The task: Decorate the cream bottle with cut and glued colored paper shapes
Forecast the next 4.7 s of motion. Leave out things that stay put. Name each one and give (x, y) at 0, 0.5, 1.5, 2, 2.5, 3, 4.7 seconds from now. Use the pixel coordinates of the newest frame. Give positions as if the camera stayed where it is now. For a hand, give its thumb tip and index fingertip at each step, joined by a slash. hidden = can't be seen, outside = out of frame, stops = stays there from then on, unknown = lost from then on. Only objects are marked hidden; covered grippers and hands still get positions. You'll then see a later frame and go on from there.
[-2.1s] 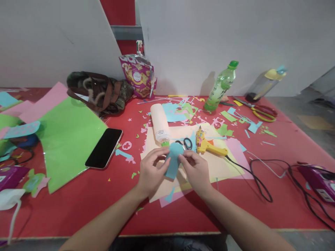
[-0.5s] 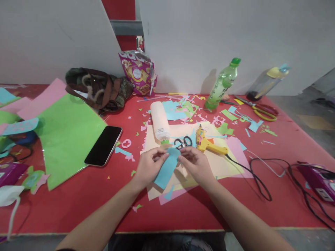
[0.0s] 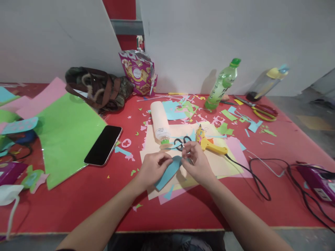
blue paper wing strip: (169, 174) (169, 176) (170, 166) (184, 148) (185, 149) (174, 166) (156, 137)
yellow hot glue gun: (206, 144) (206, 144) (206, 144) (206, 144) (206, 144) (206, 144) (202, 151)
left hand: (172, 159)/(174, 163) (174, 163)/(176, 168) (170, 154)/(170, 155) (172, 156)/(169, 153) (173, 158)/(170, 155) (174, 159)/(175, 155) (150, 141)/(149, 141)
right hand: (181, 159)/(183, 148) (183, 162)/(181, 147) (174, 162)/(175, 160) (190, 146)/(191, 149) (187, 148)/(189, 154) (177, 158)/(174, 159) (195, 161)/(195, 157)

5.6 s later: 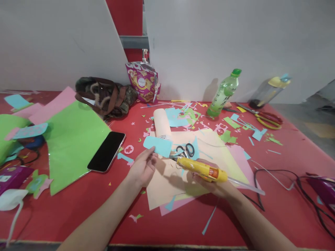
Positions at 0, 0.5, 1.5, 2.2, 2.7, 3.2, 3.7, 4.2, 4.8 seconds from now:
blue paper wing strip: (158, 146) (158, 146) (160, 148) (161, 148) (149, 139) (147, 138) (152, 141) (154, 142) (150, 140)
cream paper-wrapped bottle: (162, 125) (162, 125) (162, 125) (162, 125) (162, 125) (162, 125) (162, 128) (176, 140) (179, 154)
yellow hot glue gun: (200, 168) (200, 167) (206, 163) (207, 152) (212, 147) stops
left hand: (152, 149)/(151, 150) (153, 149)/(151, 150) (155, 151)/(153, 151) (156, 151)/(153, 152) (147, 144)/(145, 146) (145, 142)/(144, 142) (150, 142)/(147, 148) (151, 144)/(150, 146) (149, 143)/(148, 144)
right hand: (194, 176)/(190, 171) (193, 175)/(188, 167) (197, 171)/(202, 175) (200, 161)/(201, 160) (216, 156)/(218, 150) (164, 128)/(169, 134) (164, 134)/(164, 132) (174, 145)/(178, 136) (179, 160)/(181, 150)

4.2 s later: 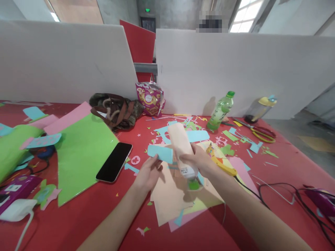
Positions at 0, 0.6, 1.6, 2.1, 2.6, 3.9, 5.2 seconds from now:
blue paper wing strip: (160, 153) (157, 151) (156, 152) (157, 152) (157, 152) (154, 157) (155, 156)
cream paper-wrapped bottle: (182, 151) (185, 165) (184, 167) (185, 167) (185, 168) (182, 171) (183, 170)
left hand: (157, 155)/(157, 157) (156, 154)/(155, 155) (157, 154)/(156, 156) (159, 154)/(156, 156) (159, 153)/(156, 155) (166, 159)/(165, 162) (170, 162)/(168, 166)
right hand: (180, 156)/(183, 148) (185, 170)/(186, 161) (181, 171)/(190, 161) (185, 171)/(189, 162) (187, 172)/(187, 162) (181, 176)/(185, 166) (184, 175)/(185, 164)

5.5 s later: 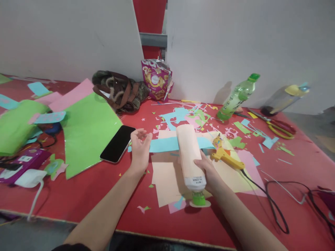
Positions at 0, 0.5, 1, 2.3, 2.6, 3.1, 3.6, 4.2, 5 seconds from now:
blue paper wing strip: (161, 145) (163, 160) (161, 164) (158, 172) (158, 173) (158, 173) (157, 172) (157, 170) (164, 147)
cream paper-wrapped bottle: (191, 158) (191, 161) (189, 165) (189, 166) (188, 167) (189, 166) (189, 166) (189, 165) (188, 156)
left hand: (150, 134)/(145, 130) (168, 150)/(170, 152) (170, 152)/(170, 155) (173, 161)/(172, 162) (173, 162)/(172, 162) (175, 165)/(171, 165) (174, 163)/(171, 163) (169, 154)/(166, 155) (159, 141)/(159, 137)
right hand: (193, 160)/(190, 151) (195, 165)/(190, 155) (193, 167)/(186, 154) (192, 170)/(184, 154) (192, 170)/(184, 157) (192, 170)/(183, 154) (193, 170)/(184, 154) (192, 170)/(185, 156) (188, 162)/(200, 142)

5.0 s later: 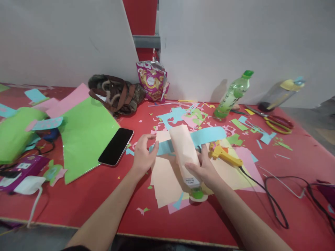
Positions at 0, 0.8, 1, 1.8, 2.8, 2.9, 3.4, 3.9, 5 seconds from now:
blue paper wing strip: (161, 148) (160, 144) (161, 134) (160, 132) (162, 126) (162, 126) (161, 126) stops
cream paper-wrapped bottle: (185, 155) (182, 151) (179, 144) (179, 143) (182, 130) (182, 129) (180, 128) (178, 127) (178, 128)
yellow hot glue gun: (221, 153) (221, 153) (221, 153) (221, 153) (221, 153) (221, 153) (217, 145) (218, 146) (229, 153)
small cream paper sheet: (169, 183) (169, 183) (169, 183) (169, 183) (169, 183) (169, 183) (169, 183) (169, 183) (156, 176)
left hand: (156, 141)/(156, 138) (175, 158)/(176, 152) (175, 159)/(174, 147) (182, 169)/(178, 147) (186, 153)/(182, 147) (185, 152)/(182, 146) (181, 150)/(180, 147) (175, 149)/(175, 143) (160, 170)/(156, 157)
right hand: (185, 161)/(197, 140) (187, 158)/(189, 147) (183, 160)/(184, 147) (187, 159)/(186, 151) (189, 158)/(186, 156) (190, 157)/(187, 154) (215, 153)/(213, 150) (226, 151)/(223, 148) (189, 177)/(181, 168)

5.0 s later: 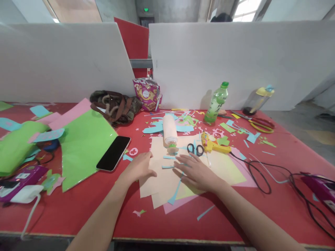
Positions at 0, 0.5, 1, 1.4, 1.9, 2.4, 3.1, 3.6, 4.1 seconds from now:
black-handled scissors: (195, 151) (195, 151) (195, 151) (195, 151) (195, 151) (195, 153) (192, 160) (197, 159) (202, 154)
small cream paper sheet: (152, 178) (145, 170) (148, 172) (151, 178) (149, 175) (161, 161) (163, 165) (159, 165) (157, 167)
left hand: (156, 173)/(152, 161) (146, 154)/(147, 158) (151, 152)/(150, 148) (158, 172)/(155, 162) (153, 166)/(155, 159) (153, 158)/(156, 144) (153, 162)/(163, 158) (149, 159)/(154, 160) (148, 159)/(153, 161)
right hand: (183, 176)/(175, 168) (183, 171)/(180, 174) (183, 171)/(180, 168) (181, 179)/(180, 179) (183, 172)/(181, 173) (200, 157)/(194, 157) (202, 159)/(192, 155) (207, 151)/(200, 151) (208, 147)/(209, 149)

